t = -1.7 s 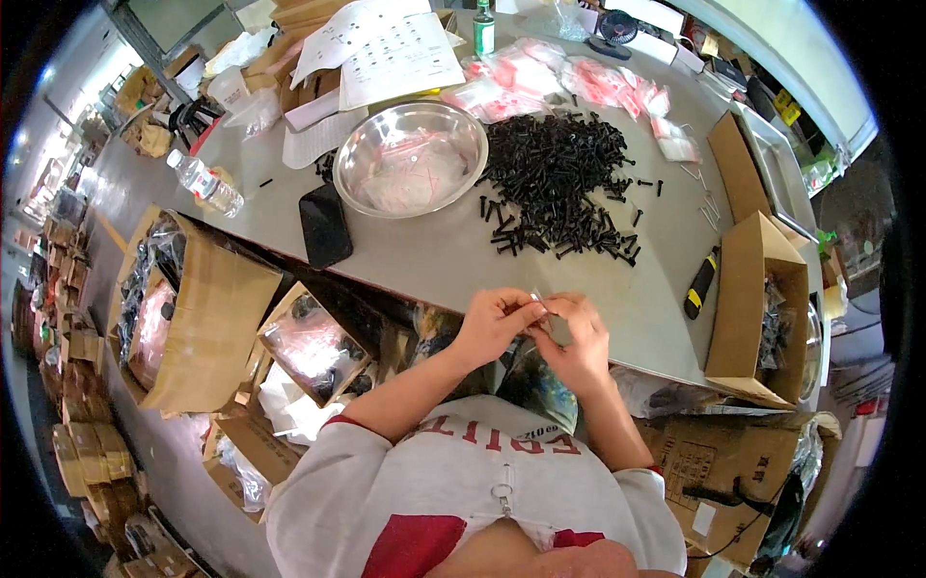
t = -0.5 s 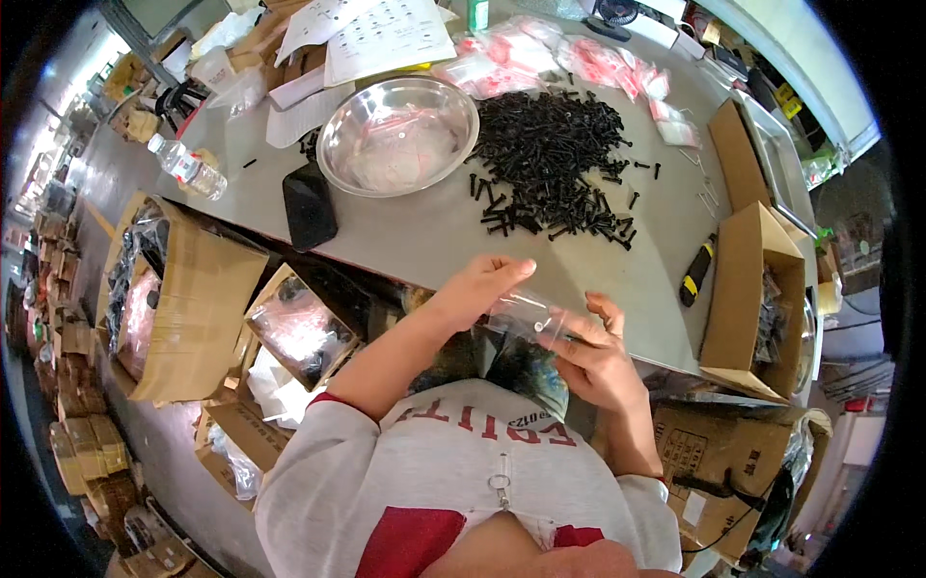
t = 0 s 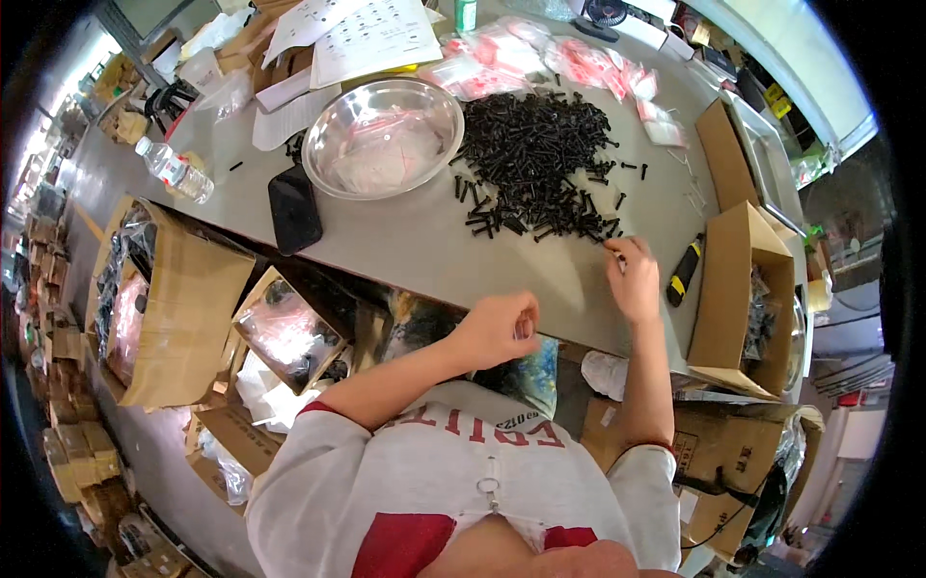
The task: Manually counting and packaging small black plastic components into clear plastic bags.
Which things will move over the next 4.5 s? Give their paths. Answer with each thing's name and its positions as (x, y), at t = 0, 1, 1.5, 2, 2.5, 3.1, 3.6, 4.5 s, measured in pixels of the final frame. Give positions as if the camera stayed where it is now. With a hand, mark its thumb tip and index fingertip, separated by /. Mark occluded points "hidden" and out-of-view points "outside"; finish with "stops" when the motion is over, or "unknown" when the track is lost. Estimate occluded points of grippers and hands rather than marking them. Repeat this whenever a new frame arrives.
small clear zip bag: (524, 327) (539, 368) (543, 362) (534, 377) (537, 377) (552, 315) (542, 303) (538, 279)
bunch of black screws: (618, 254) (603, 276) (542, 359) hidden hidden hidden hidden hidden
bunch of black screws: hidden hidden hidden (605, 237) (575, 302) hidden hidden hidden
left hand: (539, 348)/(530, 323) (548, 383)/(553, 369) (555, 381)/(560, 365) (542, 399)/(548, 382) (557, 368)/(558, 366) (565, 351)/(572, 327) (561, 320)/(571, 304) (544, 286)/(542, 266)
right hand: (607, 265)/(605, 251) (612, 286)/(603, 266) (578, 300)/(574, 284) (608, 247)/(607, 226) (592, 306)/(575, 294) (574, 335)/(565, 316) (562, 304)/(559, 292) (560, 283)/(560, 276)

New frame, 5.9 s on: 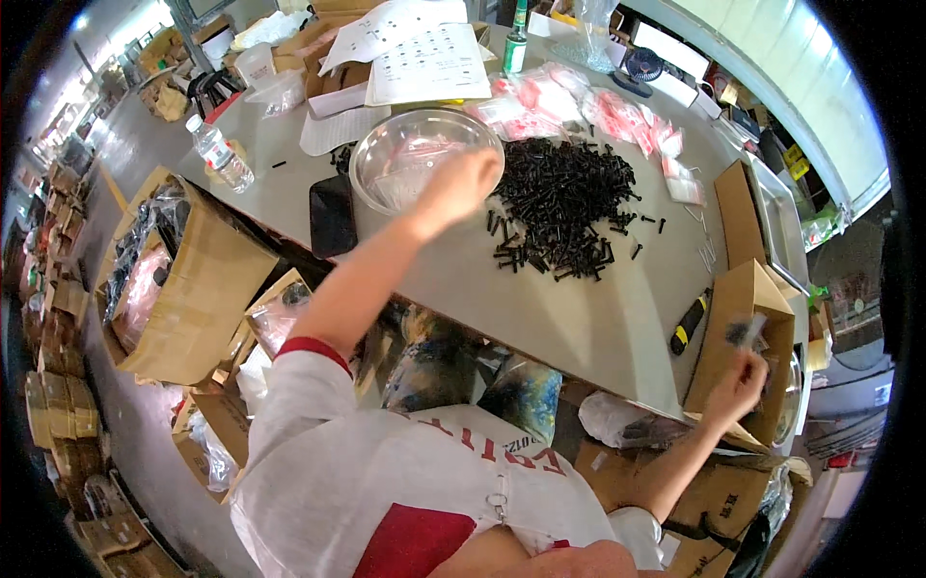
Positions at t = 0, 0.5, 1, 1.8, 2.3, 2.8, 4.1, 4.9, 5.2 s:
small clear zip bag: hidden hidden (529, 312) (529, 349) (518, 365) (532, 342) (535, 397) stops
left hand: (498, 174)/(497, 171) (417, 146)/(422, 147) (528, 302)/(531, 312) (526, 352)/(521, 352) (531, 331)/(530, 346) (539, 325)/(518, 307) (552, 390)/(556, 387) (542, 416)/(546, 399) (543, 421)/(547, 404)
right hand: (733, 350)/(733, 354) (680, 352)/(685, 354) (536, 328)/(542, 317) (537, 358)/(537, 342) (537, 382)/(534, 369) (562, 384)/(541, 364) (576, 348)/(567, 333) (606, 250)/(611, 239) (601, 253)/(605, 246)

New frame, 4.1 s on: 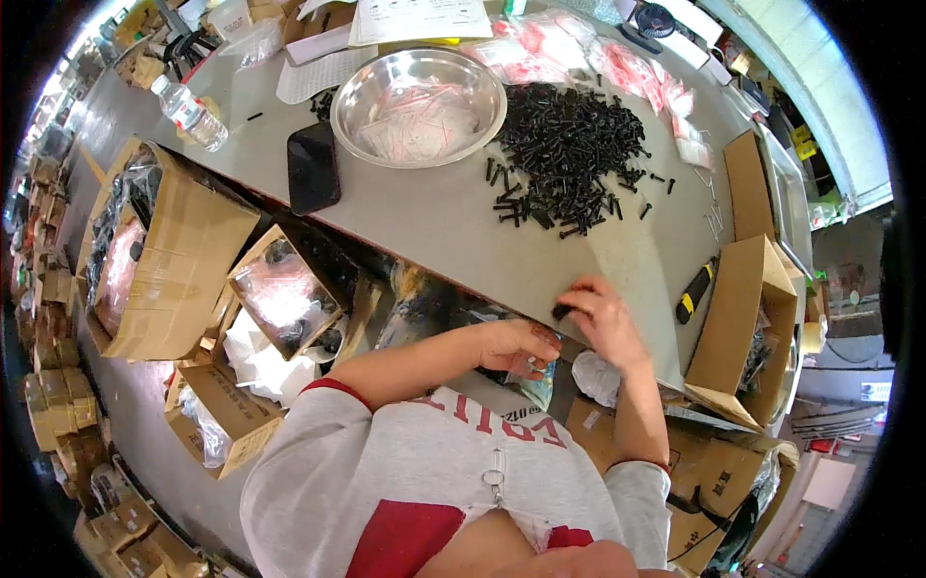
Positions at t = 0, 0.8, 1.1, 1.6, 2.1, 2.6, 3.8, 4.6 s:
small clear zip bag: (535, 363) (531, 358) (534, 361) (533, 361) (534, 356) (543, 373) (572, 298) (561, 281)
bunch of black screws: hidden (617, 209) (612, 214) (622, 204) (638, 216) (576, 324) hidden hidden
left hand: (554, 356)/(557, 351) (542, 384)/(546, 365) (543, 389)/(548, 370) (541, 388)/(544, 369) (546, 383)/(540, 370) (568, 364)/(567, 363) (577, 324)/(587, 302) (565, 297)/(574, 261)
right hand: (580, 311)/(570, 294) (612, 206)/(617, 196) (607, 210)/(611, 202) (615, 201)/(624, 198) (637, 224)/(642, 209) (591, 332)/(576, 316) (587, 316)/(582, 299) (573, 295)/(579, 273)

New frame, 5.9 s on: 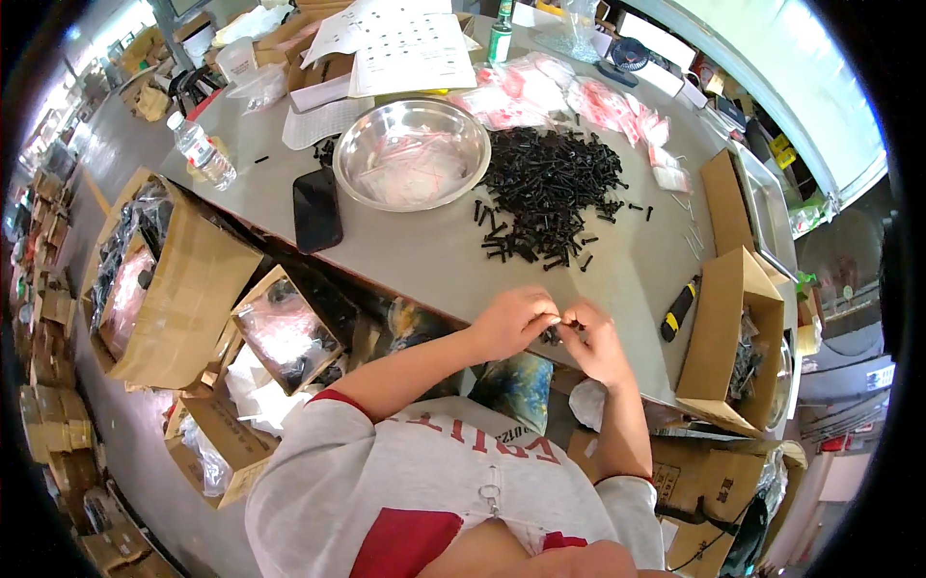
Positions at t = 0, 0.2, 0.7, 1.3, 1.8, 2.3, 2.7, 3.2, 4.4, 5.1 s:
small clear zip bag: hidden hidden hidden (510, 281) (525, 337) (509, 342) (503, 360) (521, 340) (506, 355) (508, 367)
bunch of black screws: hidden hidden hidden hidden hidden hidden hidden hidden (596, 267) (590, 246)
left hand: (552, 316)/(552, 316) (554, 306)/(551, 303) (426, 176)/(427, 164) (496, 282)/(497, 283) (506, 324)/(506, 328) (504, 344)/(496, 340) (506, 317)/(511, 336) (500, 312)/(508, 311) (518, 373)/(518, 344) (523, 387)/(524, 366)
right hand: (564, 329)/(571, 323) (586, 333)/(593, 327) (695, 335)/(698, 336) (523, 316)/(529, 302) (521, 331)/(517, 314) (522, 346)/(514, 333) (518, 386)/(510, 375) (546, 372)/(527, 357) (603, 267)/(599, 252) (584, 246)/(588, 236)

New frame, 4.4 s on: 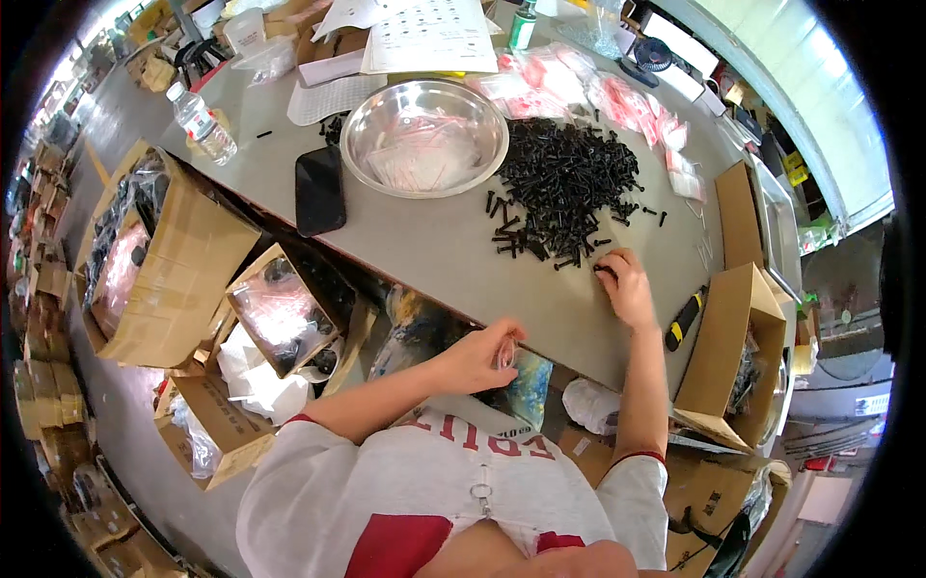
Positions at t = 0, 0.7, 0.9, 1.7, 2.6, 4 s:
small clear zip bag: (506, 354) (508, 366) (514, 376) (531, 373) (515, 374) (548, 324)
bunch of black screws: (603, 269) (598, 246) (606, 258) (533, 369) hidden hidden
left hand: (518, 374)/(519, 343) (521, 387)/(524, 365) (527, 396)/(528, 375) (538, 397)/(547, 379) (525, 397)/(531, 378) (557, 350)/(575, 317)
right hand: (611, 269)/(607, 254) (592, 246)/(597, 235) (607, 266)/(611, 251) (568, 336)/(559, 325) (604, 280)/(605, 265) (574, 348)/(565, 332)

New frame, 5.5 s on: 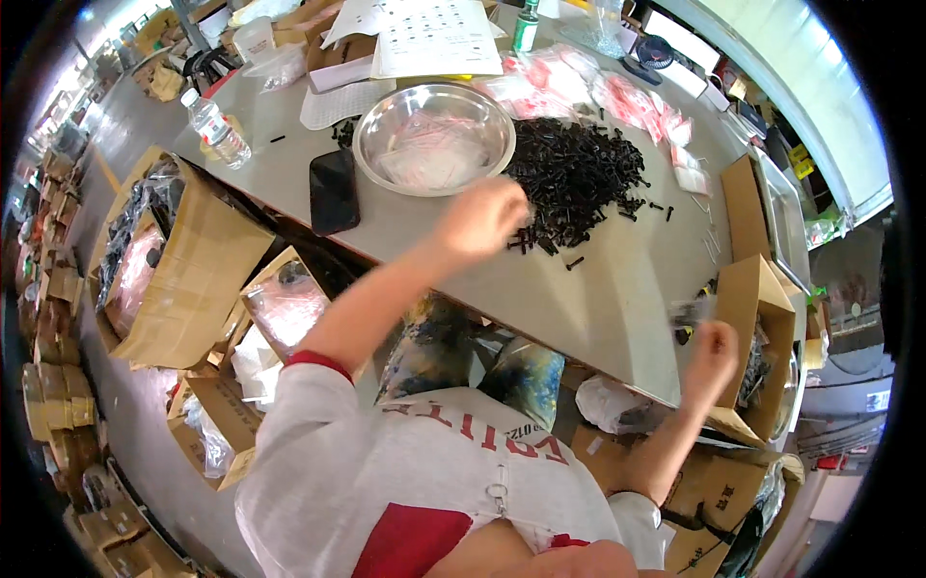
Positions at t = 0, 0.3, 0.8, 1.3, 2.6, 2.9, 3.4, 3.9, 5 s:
small clear zip bag: hidden hidden (485, 173) (536, 337) (518, 319) (496, 330) (502, 365) (527, 376) (517, 369)
bunch of black screws: hidden hidden hidden hidden hidden hidden (556, 290) (574, 287) (515, 367)
left hand: (519, 210)/(517, 207) (430, 148)/(436, 138) (470, 174)/(465, 176) (532, 329)/(533, 336) (511, 287)/(494, 288) (509, 354)/(501, 319) (515, 388)/(508, 364) (542, 374)/(546, 368) (527, 395)/(536, 373)
right hand: (703, 327)/(703, 331) (719, 337)/(722, 338) (593, 331)/(601, 319) (530, 348)/(535, 327) (539, 364)/(520, 346) (538, 309)/(530, 297) (564, 296)/(567, 283) (584, 298)/(577, 277) (573, 273)/(572, 253)

